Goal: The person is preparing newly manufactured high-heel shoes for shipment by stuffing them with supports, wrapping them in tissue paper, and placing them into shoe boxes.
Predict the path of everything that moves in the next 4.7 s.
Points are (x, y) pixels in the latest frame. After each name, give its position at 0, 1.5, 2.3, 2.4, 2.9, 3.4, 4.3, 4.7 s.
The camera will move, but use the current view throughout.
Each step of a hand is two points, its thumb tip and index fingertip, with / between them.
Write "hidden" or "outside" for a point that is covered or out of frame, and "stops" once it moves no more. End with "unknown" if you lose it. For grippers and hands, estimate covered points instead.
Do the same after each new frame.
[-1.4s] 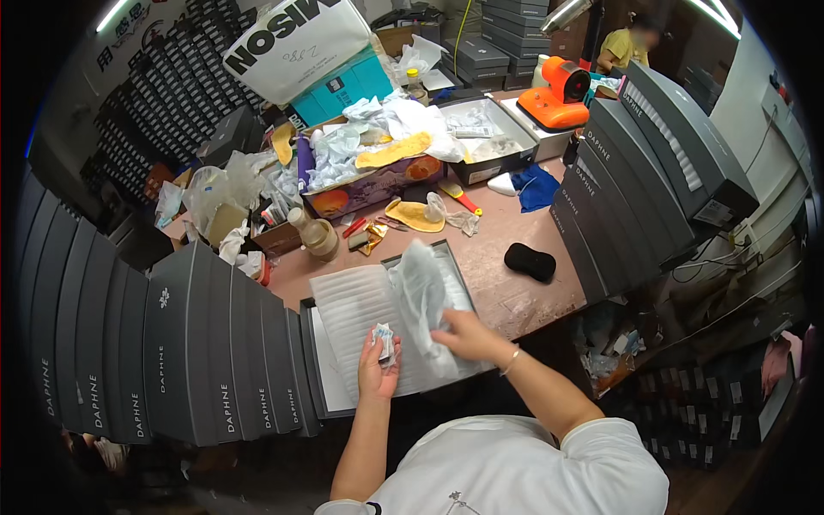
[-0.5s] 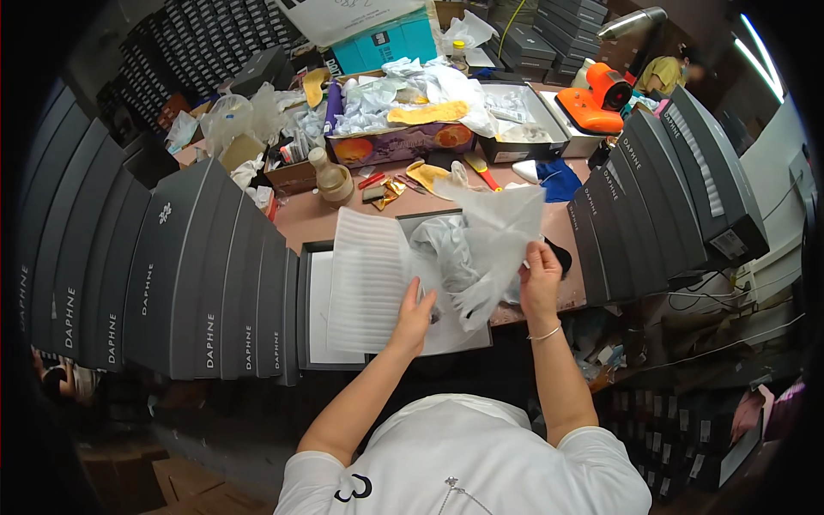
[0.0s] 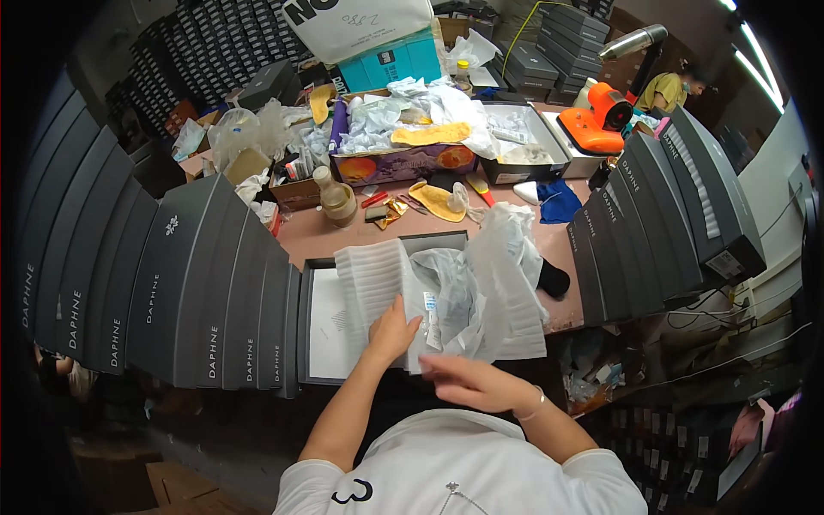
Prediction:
black high-heel shoe: hidden (396, 300) (374, 293) (388, 295) (452, 264) (389, 348) (381, 350) (363, 331)
translucent white shoe bag: (448, 283) (412, 320) (378, 293) (363, 288) (299, 258) (313, 266) stops
ribbed white foam sheet: (373, 294) hidden (422, 291) stops
crumpled pale blue paper wad: hidden hidden hidden hidden (473, 278) (383, 329) (404, 293) (404, 293)
left hand: (417, 317)/(398, 299) (386, 315)/(403, 303) (302, 266)/(318, 258) (269, 249)/(291, 241) (336, 292)/(329, 281) (352, 329)/(399, 334) (348, 334)/(387, 330) (323, 328)/(365, 320)
right hand: (442, 396)/(424, 363) (420, 264)/(419, 254) (438, 324)/(449, 284) (447, 313)/(458, 274) (480, 262)/(482, 257) (389, 347)/(385, 316) (384, 337)/(385, 333) (394, 318)/(395, 305)

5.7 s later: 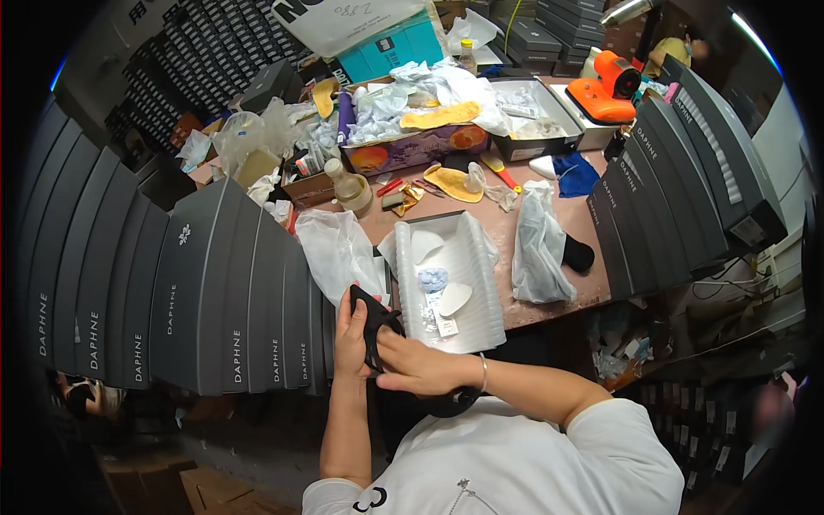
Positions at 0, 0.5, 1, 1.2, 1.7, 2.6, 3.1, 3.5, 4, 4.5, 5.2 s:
black high-heel shoe: (384, 335) (385, 337) (397, 331) (411, 349) (404, 317) (392, 319) (391, 327) (397, 325) (404, 331) (416, 342) (378, 330)
crumpled pale blue paper wad: (433, 278) (433, 278) (433, 278) (433, 278) (433, 278) (436, 272) (438, 269) (394, 319) (402, 325) (412, 321) hidden
white oval toe insert: (426, 246) (426, 246) (426, 246) (426, 246) (426, 246) (392, 308) (388, 308) (390, 309) (401, 317) (409, 313) hidden
white oval toe insert: (455, 299) (455, 299) (455, 299) (455, 299) (406, 315) hidden hidden hidden hidden hidden hidden
left hand: (356, 300)/(360, 283) (366, 299)/(367, 280) (360, 300)/(367, 284) (386, 334)/(392, 320) (384, 328)/(391, 312) (377, 323)/(397, 312) (369, 326)/(398, 321) (379, 328)/(399, 318) (388, 334)/(405, 327) (412, 340)/(422, 335) (393, 326)/(421, 298)
right hand: (375, 376)/(382, 354) (395, 390)/(390, 355) (419, 392)/(395, 357) (443, 349)/(427, 337) (417, 336)/(416, 323) (404, 309)/(388, 289) (433, 280)/(433, 260) (403, 337)/(400, 316) (414, 339)/(411, 326) (411, 325)/(410, 276) (421, 407)/(409, 384)

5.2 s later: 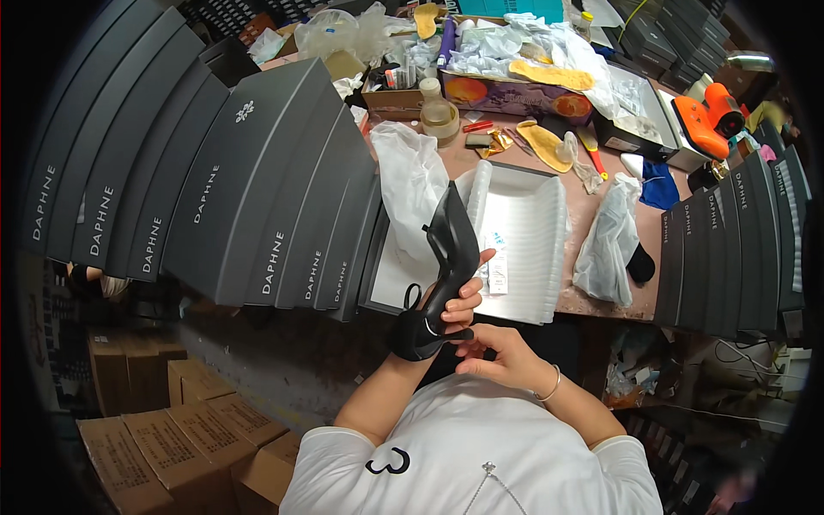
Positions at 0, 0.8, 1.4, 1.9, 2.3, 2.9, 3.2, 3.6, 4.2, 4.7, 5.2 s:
black high-heel shoe: (444, 273) (464, 276) (441, 283) (436, 245) (442, 195) stops
black high-heel shoe: (608, 243) (608, 243) (608, 243) (610, 236) (548, 236) (466, 230) (497, 259) (592, 200) (478, 292) (455, 285) (457, 288)
translucent white shoe bag: (608, 243) (608, 243) (608, 243) (610, 236) (548, 236) (455, 275) (439, 271) (541, 218) stops
crumpled pale blue paper wad: hidden hidden hidden hidden hidden hidden hidden (606, 219) hidden hidden (460, 267)
left hand: (454, 272)/(491, 252) (464, 273)/(497, 265) (430, 274)/(464, 270) (430, 256)/(461, 267) (514, 295)/(487, 244) (416, 255)/(442, 250) (367, 227)/(399, 219) (496, 252)/(500, 229) (446, 259)/(491, 262) (424, 269)/(465, 258) (422, 268)/(465, 254)
right hand: (458, 368)/(452, 339) (467, 358)/(461, 343) (504, 329)/(512, 302) (594, 268)/(607, 249) (560, 287)/(566, 265) (494, 316)/(493, 287) (542, 282)/(557, 256) (619, 249)/(611, 248) (477, 283)/(475, 252) (451, 292)/(446, 242) (462, 280)/(466, 231)

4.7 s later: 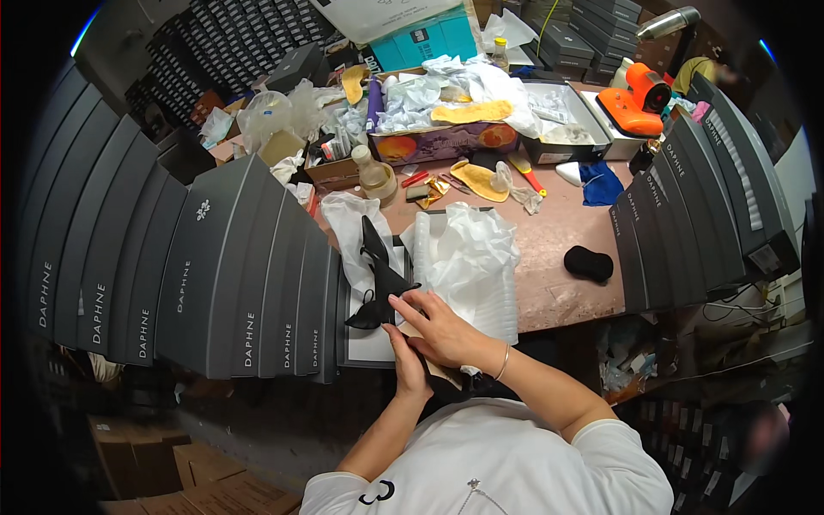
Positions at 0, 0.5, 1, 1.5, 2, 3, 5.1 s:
black high-heel shoe: (415, 332) (416, 334) (419, 320) (403, 319) (402, 324) (415, 354) (418, 342)
crumpled pale blue paper wad: hidden (413, 316) (438, 287) (461, 261) stops
white oval toe insert: hidden hidden hidden (392, 298) (415, 313) (462, 262) (417, 355)
left hand: (382, 324)/(421, 305) (380, 324)/(419, 302) (395, 323)/(426, 312) (366, 306)/(411, 302) (367, 307)/(412, 307) (365, 297)/(374, 289) (377, 284)/(398, 272)
right hand: (413, 339)/(395, 297) (419, 326)/(409, 283) (423, 339)/(416, 278) (456, 287)/(451, 244) (446, 312)/(438, 300) (381, 361)/(381, 341) (443, 352)/(433, 332)

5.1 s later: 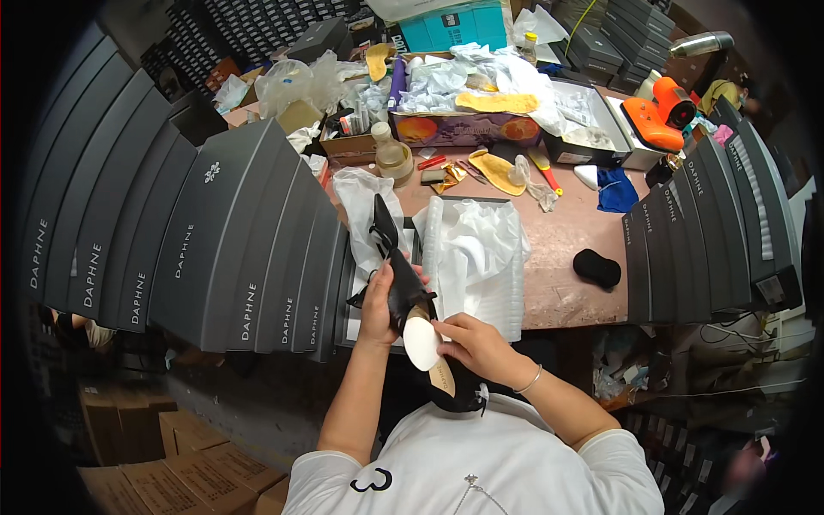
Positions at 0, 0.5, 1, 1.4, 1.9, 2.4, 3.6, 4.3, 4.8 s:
black high-heel shoe: (422, 330) (445, 347) (429, 340) (432, 348) (446, 357) (447, 364) (460, 370) stops
crumpled pale blue paper wad: (469, 247) (469, 247) (469, 247) (469, 247) (469, 247) (470, 245) (439, 283) stops
white oval toe insert: (420, 342) (440, 315) (419, 319) hidden hidden hidden hidden hidden hidden
white foam toe insert: (474, 228) (474, 228) (441, 305) (419, 324) (436, 339) (439, 340) (459, 343) stops
left hand: (386, 266)/(408, 255) (407, 274)/(427, 272) (392, 272)/(414, 269) (394, 283)/(416, 281) (428, 330)/(428, 299) (446, 349)/(418, 303) (458, 370)/(460, 364) (454, 370)/(456, 364) (475, 368)/(471, 364)
right hand: (446, 342)/(438, 321) (431, 343)/(430, 324) (456, 308)/(454, 292) (433, 328)/(427, 302) (443, 342)/(446, 336) (474, 251)/(471, 238) (443, 283)/(433, 276) stops

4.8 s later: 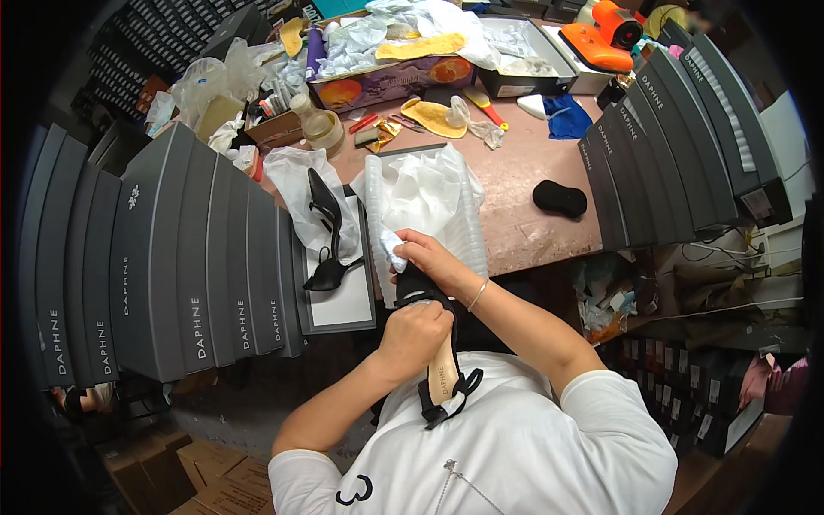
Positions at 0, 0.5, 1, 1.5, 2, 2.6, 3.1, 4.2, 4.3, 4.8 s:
black high-heel shoe: (433, 337) (426, 326) (430, 321) (424, 319) (416, 289) (394, 271) (393, 257) (419, 285) (412, 284) (396, 283)
crumpled pale blue paper wad: (393, 250) (417, 248) (402, 304) (415, 306) (404, 274) hidden hidden hidden hidden hidden
white foam toe insert: (422, 304) (416, 300) (407, 289) (415, 295) (404, 264) (392, 257) (386, 232) hidden hidden hidden
left hand: (447, 328)/(442, 325) (409, 301)/(404, 282) (410, 301)/(392, 278) (410, 310)/(385, 270) (400, 288)/(374, 255) (395, 281)/(361, 231) (392, 257)/(401, 233) (408, 291)/(384, 232) (402, 287)/(367, 229) (391, 289)/(359, 236)
right hand: (396, 249)/(387, 245) (424, 271)/(408, 240) (426, 312)/(412, 287) (423, 320)/(414, 252) (417, 271)/(406, 224) (448, 293)/(425, 281) (426, 294)/(403, 262) (426, 328)/(431, 332) (435, 316)/(439, 327) (439, 329)/(435, 321)

